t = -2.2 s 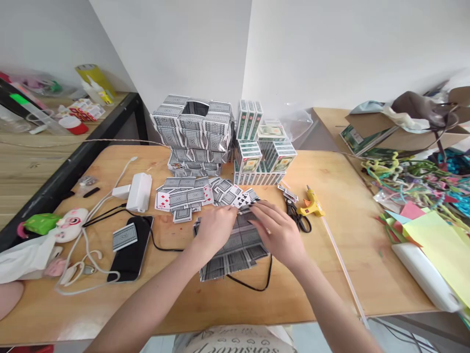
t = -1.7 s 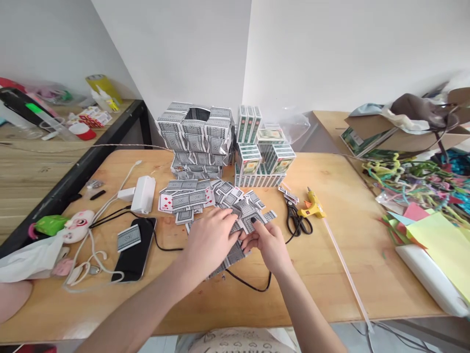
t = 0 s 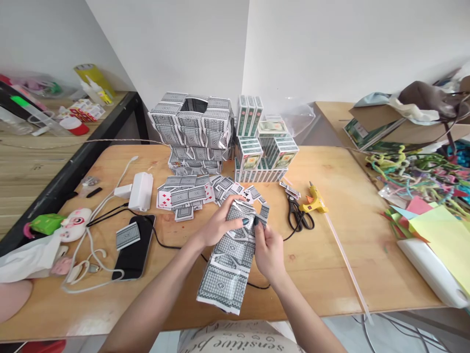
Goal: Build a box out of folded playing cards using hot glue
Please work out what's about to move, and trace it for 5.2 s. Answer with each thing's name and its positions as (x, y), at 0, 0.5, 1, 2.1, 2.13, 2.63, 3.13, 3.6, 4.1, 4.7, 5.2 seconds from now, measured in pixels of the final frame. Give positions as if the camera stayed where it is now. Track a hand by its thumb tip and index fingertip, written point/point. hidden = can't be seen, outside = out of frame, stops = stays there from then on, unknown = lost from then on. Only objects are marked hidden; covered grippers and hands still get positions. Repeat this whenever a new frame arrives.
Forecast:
open box of folded playing cards: (230, 257) (233, 257) (233, 257) (235, 253) (235, 253) (235, 254) (234, 255) (233, 256) (239, 253) (238, 252) (230, 231)
left hand: (243, 222)/(246, 202) (245, 221)/(248, 201) (245, 222)/(248, 202) (241, 219)/(244, 201) (241, 219)/(243, 200) (240, 220)/(241, 201) (240, 220)/(241, 201) (241, 221)/(243, 204) (241, 216)/(242, 201) (243, 215)/(244, 196) (232, 214)/(239, 199)
right hand: (257, 223)/(256, 239) (257, 236)/(262, 246) (254, 235)/(266, 248) (261, 225)/(260, 243) (261, 225)/(258, 242) (259, 225)/(249, 233) (256, 224)/(247, 236) (253, 221)/(258, 242) (256, 208)/(240, 210) (255, 208)/(241, 212) (257, 207)/(246, 212)

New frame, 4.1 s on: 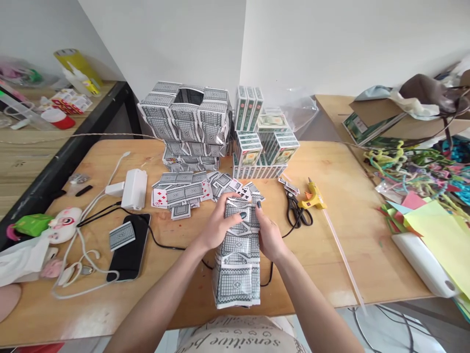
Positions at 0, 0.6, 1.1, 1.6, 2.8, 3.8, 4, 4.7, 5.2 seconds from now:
open box of folded playing cards: (238, 253) (237, 252) (229, 231) (232, 227) (234, 229) (234, 228) (241, 232) (245, 236) (246, 246)
left hand: (240, 215)/(241, 199) (243, 214)/(243, 194) (230, 213)/(238, 197) (239, 205)/(245, 201) (240, 204)/(238, 203) (246, 198)/(245, 203) (236, 201)/(235, 206) (224, 201)/(229, 194) (219, 214)/(223, 218)
right hand: (256, 206)/(239, 208) (254, 206)/(240, 210) (256, 206)/(245, 210) (255, 198)/(245, 197) (255, 201)/(249, 202) (286, 218)/(277, 214) (274, 230)/(275, 215) (268, 217)/(266, 199) (274, 227)/(274, 207)

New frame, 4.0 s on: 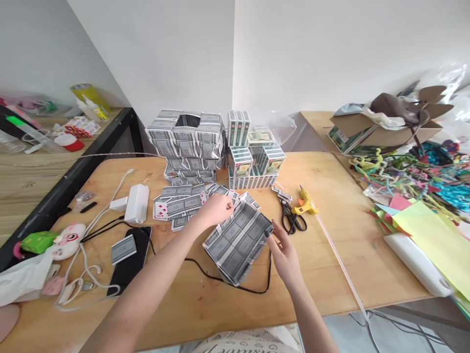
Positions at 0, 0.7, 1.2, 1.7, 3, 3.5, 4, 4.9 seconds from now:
open box of folded playing cards: (238, 239) (242, 243) (242, 250) (242, 249) (239, 239) (244, 240) (241, 241) (237, 242)
left hand: (232, 210)/(232, 215) (222, 210)/(226, 203) (216, 221)/(220, 225) (222, 215)/(225, 217) (223, 213)/(232, 198) (223, 218)/(242, 198) (222, 220)/(245, 199) (221, 221)/(244, 201)
right hand: (269, 235)/(270, 221) (262, 224)/(260, 207) (268, 231)/(266, 213) (263, 226)/(266, 212) (266, 213)/(259, 202) (268, 221)/(255, 207) unknown

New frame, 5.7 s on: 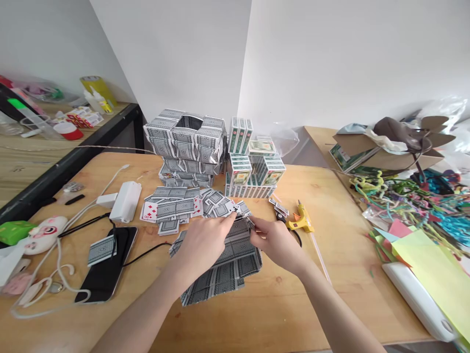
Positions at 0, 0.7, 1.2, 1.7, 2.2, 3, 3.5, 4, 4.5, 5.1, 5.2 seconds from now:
left hand: (216, 231)/(236, 215) (216, 233)/(236, 216) (231, 227)/(238, 221) (231, 224)/(237, 220) (233, 224)/(238, 221) (233, 221)/(240, 214) (241, 230)/(246, 234) (242, 230)/(244, 234) (247, 232)/(247, 234) stops
right hand: (255, 233)/(250, 237) (253, 233)/(248, 227) (251, 236)/(241, 230) (249, 233)/(244, 229) (248, 234)/(244, 229) (248, 234)/(246, 230) (250, 234)/(248, 232) (250, 234)/(247, 232) (250, 233)/(246, 229) (248, 233)/(248, 232) (248, 233)/(249, 233)

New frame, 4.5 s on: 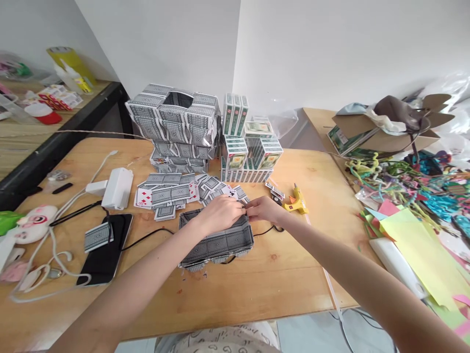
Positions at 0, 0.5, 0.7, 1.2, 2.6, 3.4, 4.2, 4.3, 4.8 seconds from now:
small folded playing card piece: hidden hidden hidden hidden hidden (246, 201) (256, 189) (258, 196) (258, 208)
left hand: (243, 215)/(243, 217) (242, 213)/(239, 217) (243, 214)/(240, 217) (242, 215)/(240, 218) (240, 216)/(243, 218) (232, 221)/(246, 215) (233, 221)/(246, 213) (233, 223)/(246, 214) (229, 228)/(245, 215)
right hand: (246, 216)/(242, 213) (244, 216)/(244, 215) (244, 216)/(245, 216) (245, 216)/(243, 215) (245, 216)/(243, 213) (252, 197)/(248, 193) (259, 193)/(255, 193) (261, 198)/(257, 199) (261, 209)/(257, 208)

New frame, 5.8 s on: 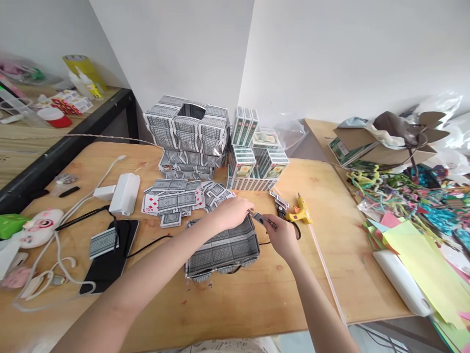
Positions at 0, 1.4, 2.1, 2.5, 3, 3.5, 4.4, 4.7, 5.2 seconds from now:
small folded playing card piece: (261, 219) (256, 219) (253, 214) (248, 210) (251, 210) (252, 210) (253, 213) (251, 212) (252, 217)
left hand: (247, 211)/(253, 212) (245, 209)/(252, 213) (240, 214)/(253, 202) (242, 220)/(252, 210) (243, 218)/(250, 210) (242, 218)/(250, 209) (245, 218)/(255, 209) (245, 221)/(251, 214) (245, 222)/(248, 224)
right hand: (266, 221)/(260, 220) (262, 221)/(257, 220) (255, 214)/(254, 221) (253, 211)/(256, 216) (256, 209)/(258, 217) (256, 210)/(255, 215) (255, 217)/(252, 219) stops

